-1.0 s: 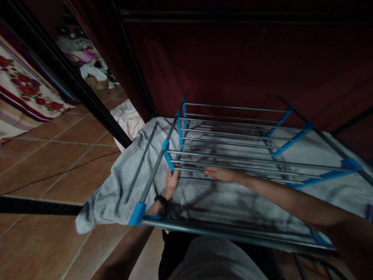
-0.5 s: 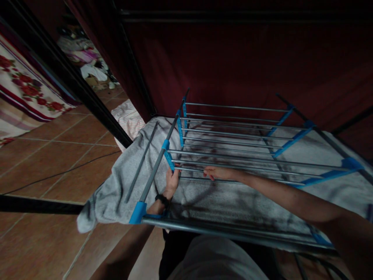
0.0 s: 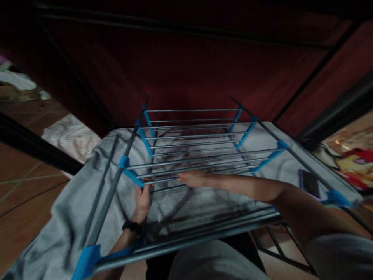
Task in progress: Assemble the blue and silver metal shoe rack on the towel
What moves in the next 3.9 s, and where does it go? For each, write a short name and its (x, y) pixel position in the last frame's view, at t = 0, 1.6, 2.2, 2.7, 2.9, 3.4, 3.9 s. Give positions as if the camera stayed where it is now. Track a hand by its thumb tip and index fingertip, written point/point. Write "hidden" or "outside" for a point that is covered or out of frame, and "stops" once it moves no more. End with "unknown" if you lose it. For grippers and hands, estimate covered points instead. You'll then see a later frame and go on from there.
blue and silver metal shoe rack: (197, 158) (198, 160) (204, 161) (204, 161) (204, 161) (203, 160) (199, 160)

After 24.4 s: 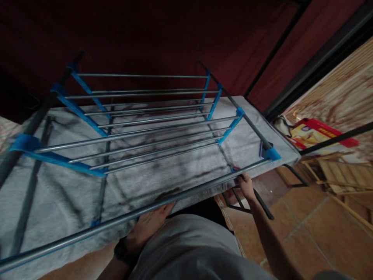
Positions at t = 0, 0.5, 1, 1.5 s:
left hand: (169, 219)/(176, 200) (162, 214)/(173, 201) (164, 213)/(173, 201) (183, 203)/(187, 196)

